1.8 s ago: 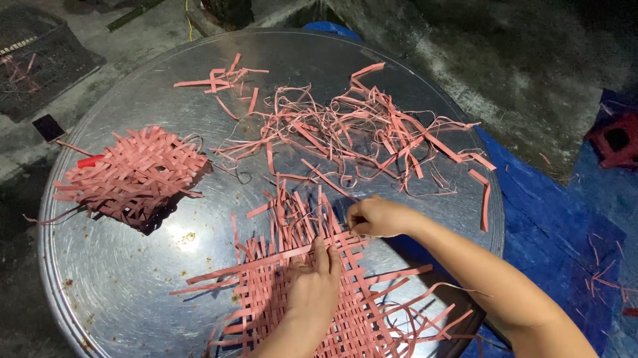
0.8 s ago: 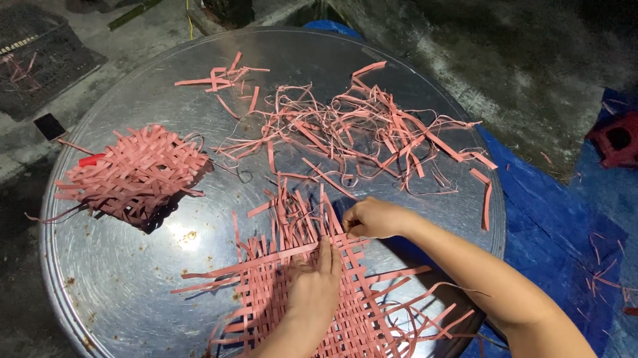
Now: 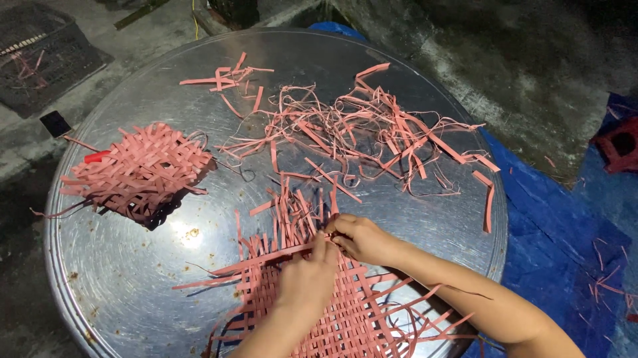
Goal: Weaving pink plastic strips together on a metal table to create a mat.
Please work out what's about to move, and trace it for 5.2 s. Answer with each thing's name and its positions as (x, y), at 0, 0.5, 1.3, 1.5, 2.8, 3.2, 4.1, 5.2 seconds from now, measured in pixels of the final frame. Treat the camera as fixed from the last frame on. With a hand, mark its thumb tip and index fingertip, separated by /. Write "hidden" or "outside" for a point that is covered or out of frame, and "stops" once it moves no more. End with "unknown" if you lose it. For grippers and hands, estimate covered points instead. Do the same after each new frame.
long pink plastic strip: (269, 257) (277, 249) (300, 251) (304, 250) (350, 258) (355, 258) (348, 260) (269, 275)
left hand: (314, 276)/(329, 244) (273, 261)/(283, 245) (337, 298)/(328, 298) (322, 270)/(316, 269) (323, 257)/(326, 253) (319, 248)/(323, 245) (321, 228)/(316, 233) (325, 259)/(333, 255)
right hand: (331, 241)/(326, 236) (331, 242)/(329, 235) (330, 237)/(334, 238) (330, 238)/(335, 239) (343, 244)/(337, 235) (342, 249)/(335, 236) (351, 245)/(335, 236) (329, 237)/(331, 237)

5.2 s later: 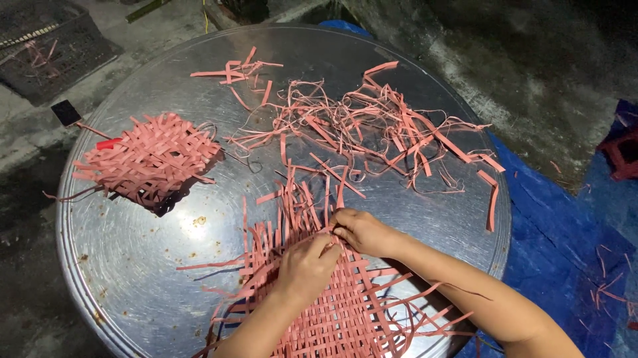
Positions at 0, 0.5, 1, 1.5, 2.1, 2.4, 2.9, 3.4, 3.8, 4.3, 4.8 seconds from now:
long pink plastic strip: (274, 265) (269, 269) (271, 252) (267, 247) (278, 235) (310, 206) (308, 203) (334, 183) stops
left hand: (329, 250)/(338, 247) (323, 234)/(316, 236) (320, 234)/(319, 235) (312, 235)/(316, 236) (290, 232)/(298, 237) (341, 230)/(340, 227) (329, 267)/(324, 275) (318, 219)/(315, 223) (314, 219)/(315, 221) (315, 218)/(316, 218) (316, 222)/(318, 214)
right hand: (334, 230)/(336, 230) (334, 232)/(338, 232) (331, 231)/(336, 231) (332, 228)/(333, 227) (324, 237)/(323, 231) (328, 242)/(328, 231) (328, 228)/(332, 233) (329, 225)/(327, 230) stops

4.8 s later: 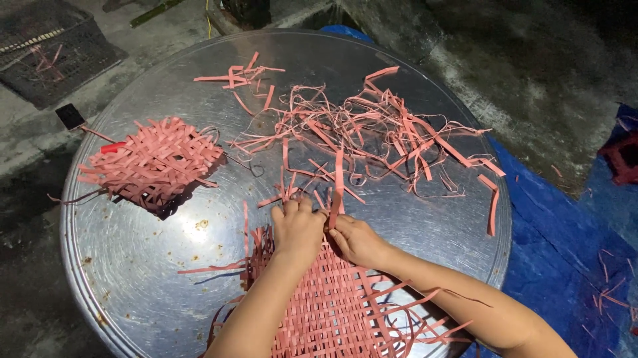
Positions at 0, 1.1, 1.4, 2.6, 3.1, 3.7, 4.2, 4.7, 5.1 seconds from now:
long pink plastic strip: (339, 187) (343, 186) (343, 185) (259, 249) (257, 249) (256, 243) (256, 242) (287, 220) (310, 213)
left hand: (317, 224)/(319, 217) (325, 244)/(324, 242) (335, 244)/(326, 242) (312, 236)/(305, 239) (312, 240)/(310, 241) (309, 244)/(307, 241) (296, 239)/(302, 231) (319, 254)/(311, 252) (305, 247)/(307, 246)
right hand: (331, 229)/(328, 234) (333, 227)/(327, 231) (333, 228)/(330, 232) (327, 234)/(325, 232) (327, 236)/(325, 237) (315, 240)/(316, 241) (316, 245)/(319, 241) (319, 235)/(322, 238) (315, 233)/(315, 241)

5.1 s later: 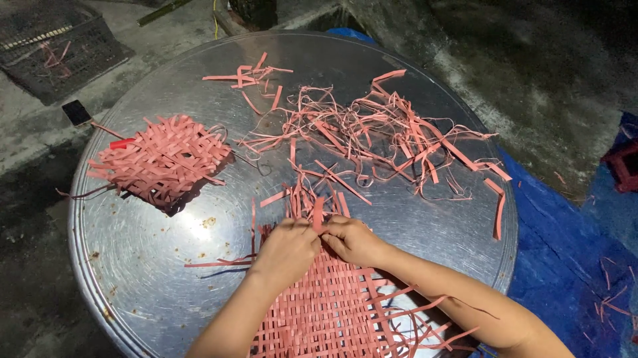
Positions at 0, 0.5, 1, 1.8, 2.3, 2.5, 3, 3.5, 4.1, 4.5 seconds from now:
long pink plastic strip: (318, 212) (333, 198) (340, 210) (344, 209) (348, 203) (346, 202) (348, 202) (317, 207) (268, 231) (263, 230)
left hand: (312, 246)/(314, 245) (318, 230)/(317, 233) (319, 230)/(320, 223) (315, 238)/(314, 234) (326, 236)/(316, 227) (323, 239)/(319, 229) (324, 246)/(328, 238) (318, 240)/(324, 246) (311, 234)/(309, 234) (309, 240)/(311, 241)
right hand: (323, 232)/(322, 240) (324, 229)/(332, 241) (330, 235)/(329, 236) (332, 235)/(323, 229) (333, 233)/(324, 230) (334, 231)/(324, 229) (334, 232)/(322, 226) (329, 234)/(323, 229) (328, 235)/(321, 234) (323, 240)/(314, 232)

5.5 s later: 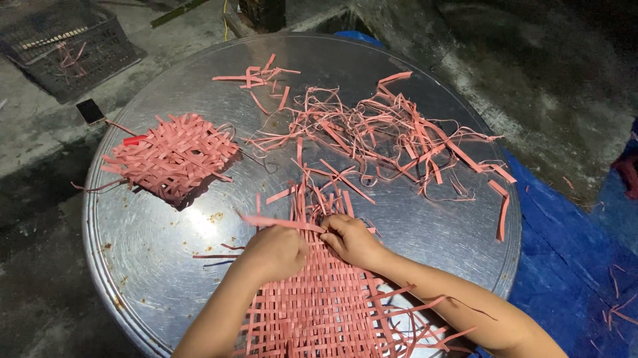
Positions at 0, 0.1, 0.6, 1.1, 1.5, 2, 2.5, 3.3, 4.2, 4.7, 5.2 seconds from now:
long pink plastic strip: (280, 223) (282, 223) (292, 211) (287, 219) (288, 218) (285, 229) (284, 228) (277, 221) (282, 223) (285, 222) (298, 209)
left hand: (298, 261)/(296, 270) (296, 265)/(298, 271) (315, 234)/(311, 237) (308, 228)/(310, 218) (314, 228)/(313, 230) (313, 236)/(308, 223) (304, 232)/(304, 237) (312, 231)/(304, 229) (309, 234)/(310, 227) (310, 219)/(308, 221) (300, 241)/(300, 238)

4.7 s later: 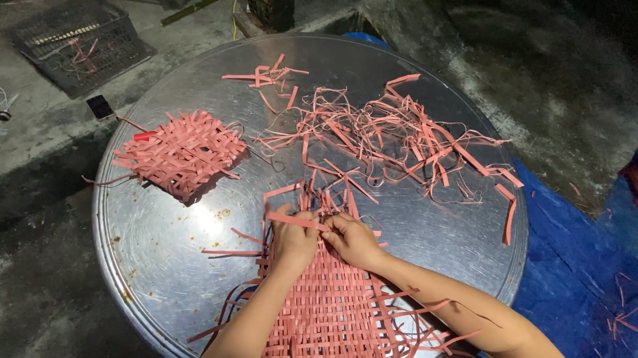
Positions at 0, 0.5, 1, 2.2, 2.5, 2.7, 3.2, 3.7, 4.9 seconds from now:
large pink woven mat: (321, 302) (320, 301) (320, 303) (321, 305) (323, 306) (322, 306) (325, 303) (336, 299) (334, 306)
long pink plastic strip: (292, 220) (305, 206) (269, 228) (273, 235) (273, 240) (273, 242) (269, 246) (276, 253) (273, 257)
left hand: (317, 217)/(315, 219) (307, 239)/(307, 236) (314, 234)/(313, 222) (313, 238)/(309, 242) (313, 240)/(310, 244) (313, 239)/(308, 241) (320, 257)/(307, 237) (330, 257)/(321, 242) (325, 256)/(318, 249)
right hand: (324, 234)/(327, 232) (327, 228)/(328, 232) (329, 233)/(323, 234) (339, 252)/(340, 234) (339, 252)/(341, 234) (339, 253)/(341, 234) (334, 262)/(340, 232) (342, 263)/(345, 233) (329, 253)/(316, 248)

